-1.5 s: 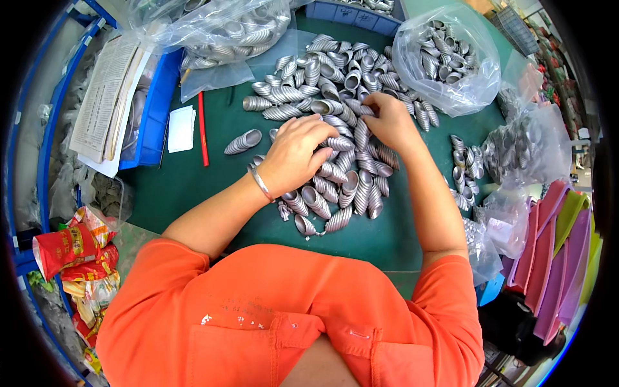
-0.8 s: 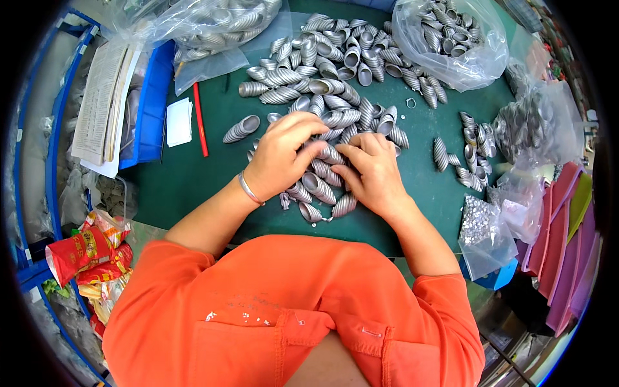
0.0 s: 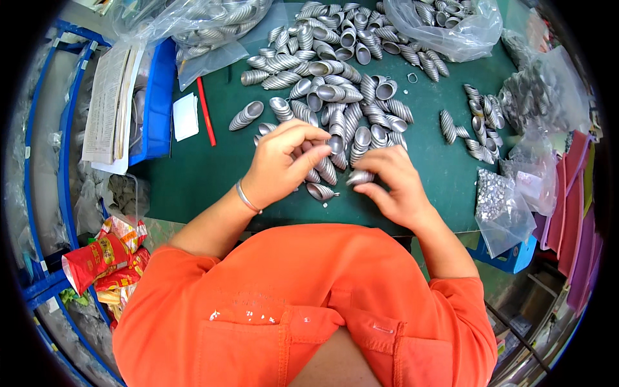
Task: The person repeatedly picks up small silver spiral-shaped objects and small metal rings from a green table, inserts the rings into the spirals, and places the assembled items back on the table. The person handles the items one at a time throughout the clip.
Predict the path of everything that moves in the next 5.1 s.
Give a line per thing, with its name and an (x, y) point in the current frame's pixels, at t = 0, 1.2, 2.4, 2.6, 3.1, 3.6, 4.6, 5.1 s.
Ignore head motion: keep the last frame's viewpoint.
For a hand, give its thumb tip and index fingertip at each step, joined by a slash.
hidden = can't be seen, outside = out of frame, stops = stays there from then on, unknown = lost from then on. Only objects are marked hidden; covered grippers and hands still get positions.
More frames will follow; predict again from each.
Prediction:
silver spiral shell: hidden hidden (363, 135) (424, 37) hidden hidden hidden hidden
left hand: (324, 153)/(325, 137) (312, 128)/(312, 111) (346, 147)/(350, 99) (326, 119)/(305, 74) (320, 13)/(316, 2) (347, 58)/(343, 74) (408, 36)/(408, 37) (396, 34)/(399, 41)
right hand: (361, 186)/(359, 166) (367, 155)/(365, 124) (372, 151)/(371, 117) (426, 52)/(442, 37) (353, 32)/(353, 11) (406, 51)/(411, 20) (450, 49)/(451, 34) (405, 60)/(408, 54)

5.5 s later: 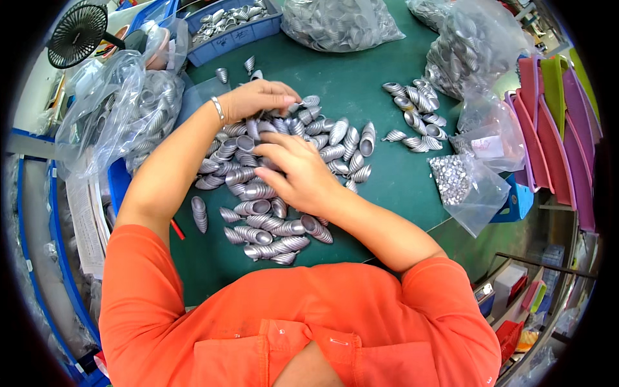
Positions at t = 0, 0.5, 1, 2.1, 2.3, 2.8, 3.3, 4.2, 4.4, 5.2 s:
left hand: (293, 102)/(284, 116) (281, 194)/(283, 153) (280, 244)/(276, 194) (204, 63)/(224, 38) (211, 82)/(217, 59) (267, 130)/(254, 108) (238, 121)/(254, 99) (254, 189)/(242, 178) (226, 167)/(223, 166) (211, 180)/(211, 173)
right hand: (261, 175)/(260, 156) (282, 201)/(284, 167) (314, 248)/(293, 189) (227, 76)/(227, 31) (235, 97)/(232, 49) (273, 143)/(279, 108) (261, 123)/(259, 103) (315, 176)/(316, 152) (345, 130)/(348, 118) (354, 137)/(367, 115)

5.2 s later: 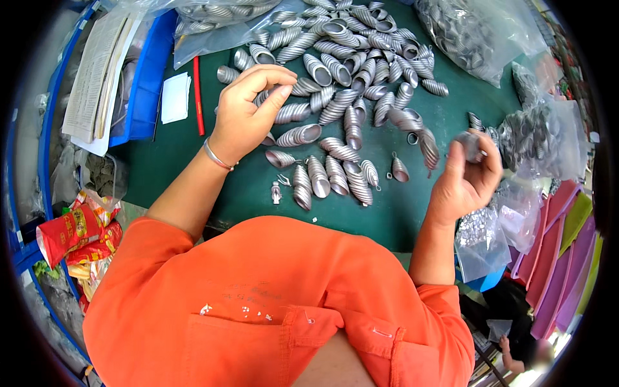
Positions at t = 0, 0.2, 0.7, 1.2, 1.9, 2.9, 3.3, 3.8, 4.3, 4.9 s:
left hand: (287, 88)/(291, 81) (294, 142)/(297, 115) (296, 152)/(306, 135) (312, 150)/(325, 127) (365, 189)/(373, 161) (355, 176)/(378, 162) (339, 157)/(345, 125) (336, 161)/(344, 136) (327, 164)/(336, 137) (338, 168)/(349, 142)
right hand: (452, 144)/(475, 136) (384, 160)/(396, 129) (421, 167)/(424, 160) (400, 173)/(408, 159) (392, 183)/(387, 173) (391, 182)/(397, 181) unknown

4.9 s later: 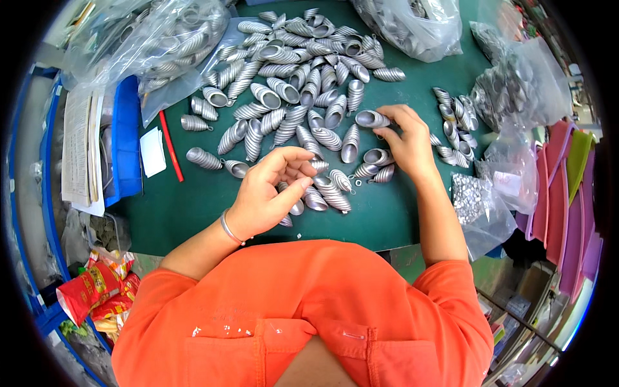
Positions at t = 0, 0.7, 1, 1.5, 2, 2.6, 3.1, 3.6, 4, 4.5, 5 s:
silver spiral shell: hidden hidden (361, 123) (361, 123) (337, 105) (312, 159) (352, 86) hidden hidden hidden hidden
silver spiral shell: hidden hidden hidden (386, 73) (386, 73) (386, 73) (386, 73) (386, 73) (360, 51) (334, 112) (458, 89)
left hand: (305, 183)/(309, 156) (306, 176)/(310, 168) (307, 173)/(310, 166) (296, 167)/(298, 160) (300, 166)/(299, 143) (304, 177)/(292, 143) (287, 169)/(271, 140) (283, 158)/(274, 129) (284, 155)/(279, 130) (306, 169)/(288, 126) (288, 157)/(286, 139)
right hand: (377, 131)/(380, 113) (348, 114)/(360, 112) (363, 82)/(369, 81) (375, 113)/(375, 106) (340, 108)/(341, 88) (329, 161)/(323, 144) (386, 95)/(399, 86) (393, 64)/(389, 57) (360, 62)/(359, 45) (340, 111)/(331, 98) (459, 97)/(469, 86)

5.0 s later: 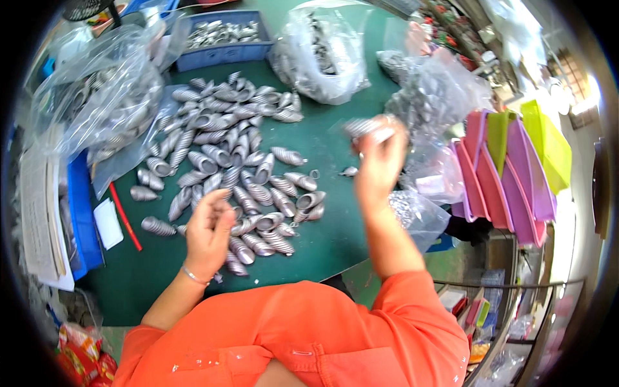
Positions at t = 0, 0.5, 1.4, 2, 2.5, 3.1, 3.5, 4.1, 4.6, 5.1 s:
silver spiral shell: hidden hidden (236, 208) (253, 225) (242, 233) (238, 242) (260, 264) (270, 280) (280, 289) (280, 289)
silver spiral shell: hidden hidden hidden hidden hidden (277, 165) (288, 259) (309, 269) (310, 276) (310, 276)
silver spiral shell: hidden hidden hidden hidden hidden hidden hidden (279, 241) (282, 241) (298, 261)
left hand: (233, 214)/(229, 199) (238, 215)/(231, 196) (246, 217)/(238, 194) (262, 236)/(254, 212) (255, 252)/(244, 230) (254, 251)/(247, 223) (275, 269)/(271, 245) (272, 290)/(273, 270) (271, 259)/(272, 234) (299, 275)/(300, 252)
right hand: (369, 134)/(377, 122) (394, 88)/(395, 83) (232, 227)/(234, 195) (242, 243)/(253, 213) (268, 204)/(267, 195) (279, 175)/(275, 158) (276, 265)/(293, 230) (300, 276)/(304, 258) (289, 246)/(293, 232) (300, 262)/(309, 244)

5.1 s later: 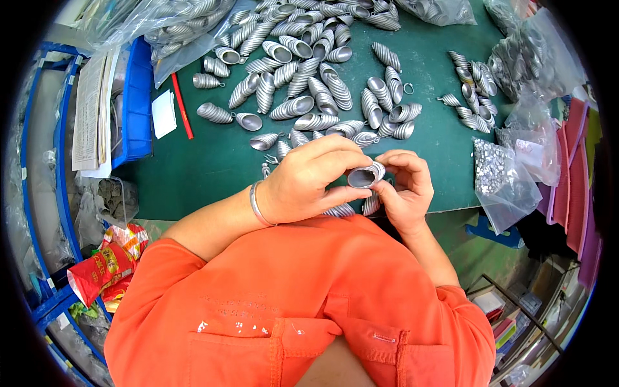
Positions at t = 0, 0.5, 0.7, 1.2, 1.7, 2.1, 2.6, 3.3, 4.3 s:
silver spiral shell: hidden hidden hidden hidden (389, 129) (404, 137) (391, 161) (355, 142) (355, 176)
silver spiral shell: hidden hidden hidden hidden hidden hidden (412, 131) (412, 131) (396, 157)
left hand: (362, 194)/(370, 162) (355, 185)/(357, 156) (346, 186)/(351, 153) (305, 145)/(305, 136) (348, 151)/(352, 127) (367, 152)/(372, 120) (384, 175)/(390, 149) (352, 138)/(366, 121) (375, 148)/(380, 160)

